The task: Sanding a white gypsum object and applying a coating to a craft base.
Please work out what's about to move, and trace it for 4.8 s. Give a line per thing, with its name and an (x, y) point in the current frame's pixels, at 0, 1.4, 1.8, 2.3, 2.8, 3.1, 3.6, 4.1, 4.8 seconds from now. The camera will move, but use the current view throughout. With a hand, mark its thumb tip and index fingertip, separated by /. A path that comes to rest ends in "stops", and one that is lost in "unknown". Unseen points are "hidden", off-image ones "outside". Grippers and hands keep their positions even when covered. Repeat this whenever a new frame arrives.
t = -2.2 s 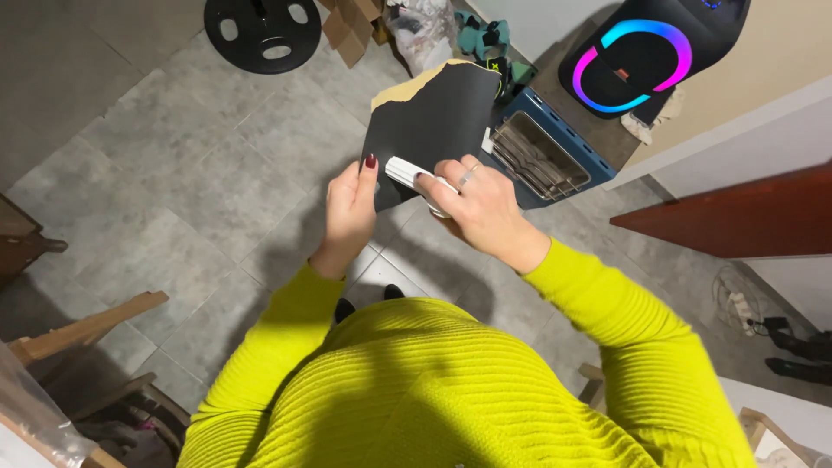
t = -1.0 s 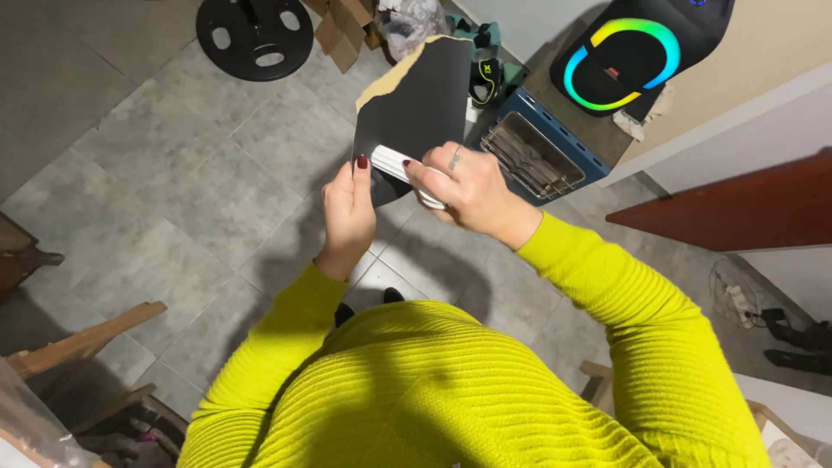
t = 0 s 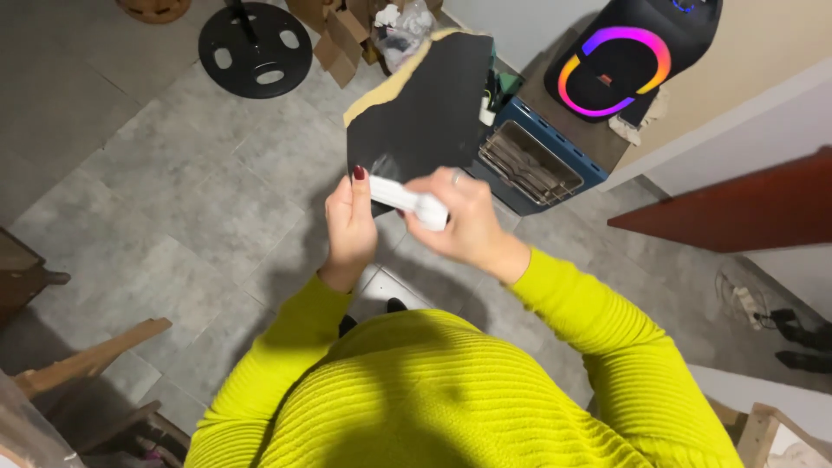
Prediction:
torn black sandpaper sheet: (419, 117) (377, 128) (379, 132) (417, 112) (443, 107) (453, 103) (450, 100) (455, 125) (454, 131)
white ribbed gypsum vase: (410, 202) (531, 149) (538, 150) (438, 177) (437, 184) (446, 189) (441, 191) (434, 209) (447, 201)
left hand: (358, 170)/(380, 184) (322, 167)/(344, 143) (321, 169)/(346, 148) (355, 182)/(360, 208) (377, 193)/(387, 160) (383, 196)/(395, 162) (381, 192)/(392, 172) (387, 194)/(398, 167) (370, 194)/(377, 217)
right hand: (414, 195)/(417, 173) (548, 153)/(510, 167) (550, 155)/(513, 170) (459, 180)/(442, 173) (460, 180)/(433, 180) (465, 186)/(441, 185) (463, 192)/(438, 191) (465, 198)/(454, 199) (471, 198)/(443, 193)

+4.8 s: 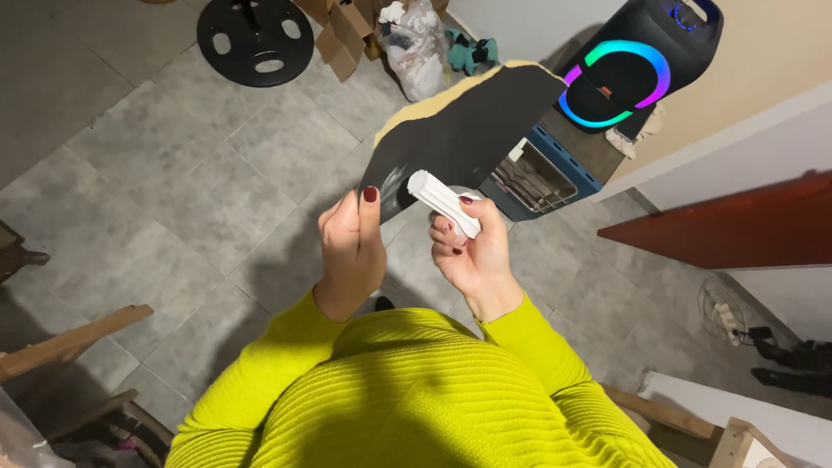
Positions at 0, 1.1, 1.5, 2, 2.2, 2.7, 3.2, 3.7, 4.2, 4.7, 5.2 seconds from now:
torn black sandpaper sheet: (458, 133) (451, 136) (431, 145) (430, 129) (429, 128) (430, 114) (430, 83) (397, 82) (422, 94) (427, 94) (436, 89)
white ribbed gypsum vase: (445, 203) (425, 216) (419, 209) (411, 201) (412, 198) (410, 189) (430, 169) (420, 160) (413, 171) (427, 177) (420, 189)
left hand: (368, 190)/(374, 215) (367, 200)/(369, 225) (364, 184)/(377, 210) (354, 180)/(364, 207) (359, 177)/(373, 201) (357, 172)/(367, 194) (363, 168)/(370, 187) (381, 161)/(371, 154) (362, 160)/(367, 174) (365, 174)/(373, 140) (365, 172)/(379, 152)
right hand: (468, 202)/(441, 195) (427, 226)/(426, 217) (436, 226)/(419, 218) (423, 219)/(410, 211) (426, 214)/(413, 209) (416, 198)/(411, 194) (425, 184)/(430, 164) (424, 190)/(417, 158) (419, 193)/(435, 161) (422, 201)/(430, 176) (414, 200)/(428, 176)

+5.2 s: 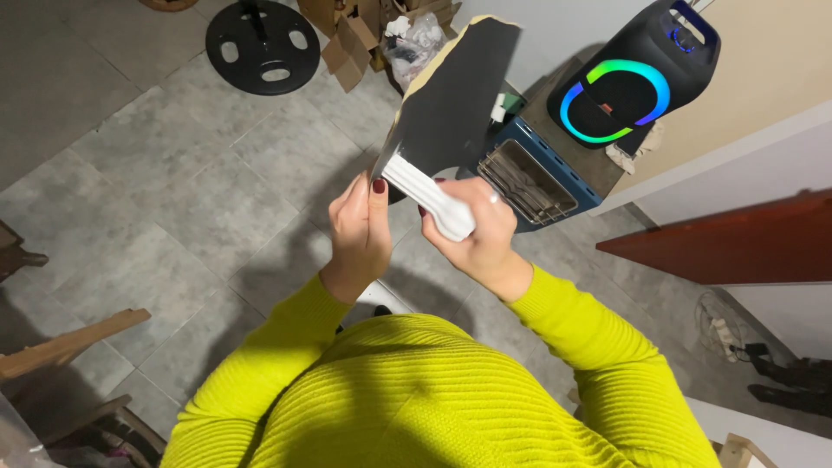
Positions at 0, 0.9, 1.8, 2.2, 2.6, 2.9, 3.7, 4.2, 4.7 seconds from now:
torn black sandpaper sheet: (449, 101) (449, 115) (434, 93) (424, 103) (423, 96) (429, 107) (402, 98) (375, 186) (401, 173)
white ribbed gypsum vase: (430, 198) (457, 168) (454, 176) (418, 195) (429, 187) (424, 194) (454, 158) (507, 203) (480, 224)
left hand: (377, 180)/(391, 161) (368, 176)/(384, 183) (361, 168)/(373, 185) (358, 167)/(387, 176) (364, 179)/(389, 188) (367, 180)/(390, 195) (354, 168)/(366, 186) (321, 176)/(325, 141) (370, 210)/(369, 172)
right hand: (424, 208)/(439, 185) (459, 200)/(448, 158) (461, 198)/(460, 156) (428, 218)/(429, 174) (429, 206)/(431, 190) (423, 209)/(433, 183) (454, 193)/(454, 172) (506, 241)/(488, 203) (493, 262)/(460, 241)

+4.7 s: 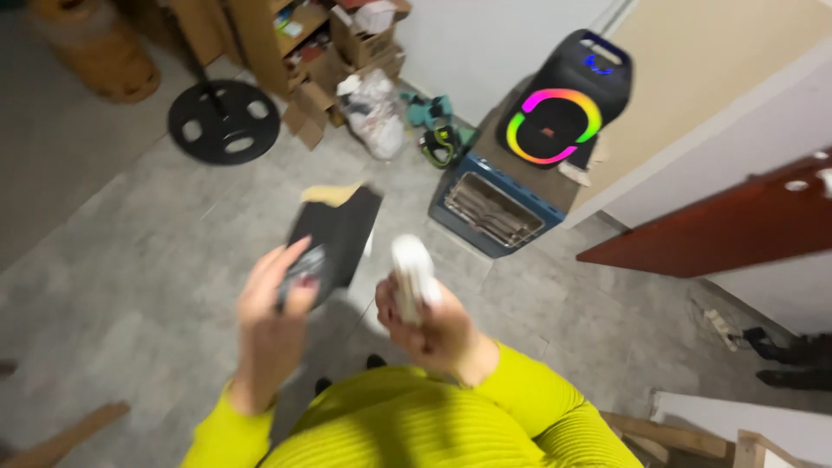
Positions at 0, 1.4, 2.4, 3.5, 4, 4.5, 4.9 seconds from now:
torn black sandpaper sheet: (331, 241) (368, 289) (365, 256) (381, 219) (398, 239) (408, 234) (417, 238)
white ribbed gypsum vase: (413, 277) (353, 284) (347, 282) (355, 281) (364, 282) (381, 276) (390, 277)
left hand: (306, 282)/(299, 245) (351, 297)/(340, 291) (346, 293)/(335, 283) (337, 281)/(320, 235) (353, 287)/(325, 251) (353, 288)/(331, 252) (341, 285)/(324, 252)
right hand: (430, 312)/(399, 296) (345, 281)/(344, 265) (401, 275)/(393, 257) (377, 319)/(358, 286) (389, 305)/(352, 283) (405, 289)/(346, 286) (404, 276)/(365, 316)

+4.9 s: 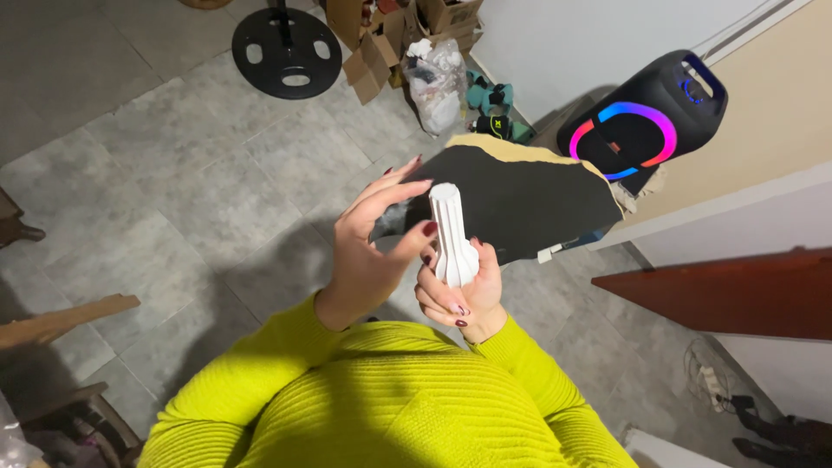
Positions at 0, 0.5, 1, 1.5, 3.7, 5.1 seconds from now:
torn black sandpaper sheet: (520, 198) (287, 281) outside outside hidden hidden
white ribbed gypsum vase: (451, 235) (422, 220) (102, 252) outside outside outside
left hand: (428, 224)/(422, 187) (279, 299)/(273, 295) outside outside (189, 445)/(183, 441) outside
right hand: (479, 235)/(435, 262) (414, 256)/(402, 217) (107, 282)/(80, 255) outside unknown

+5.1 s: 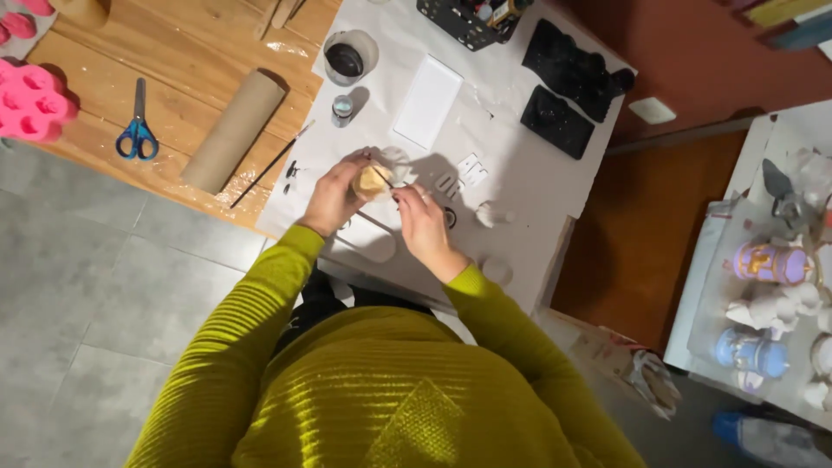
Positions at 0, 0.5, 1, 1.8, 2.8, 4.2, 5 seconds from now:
thin black paintbrush: (389, 185) (388, 194) (390, 198) (389, 206) (400, 192) (396, 197) (395, 188)
left hand: (367, 195)/(366, 158) (367, 196)/(372, 167) (367, 195)/(371, 166) (366, 202)/(379, 169) stops
right hand: (399, 201)/(392, 193) (402, 212)/(396, 204) (407, 217)/(400, 208) (405, 215)/(401, 208) (408, 214)/(403, 207) (417, 198)/(410, 198) (408, 203)/(404, 198)

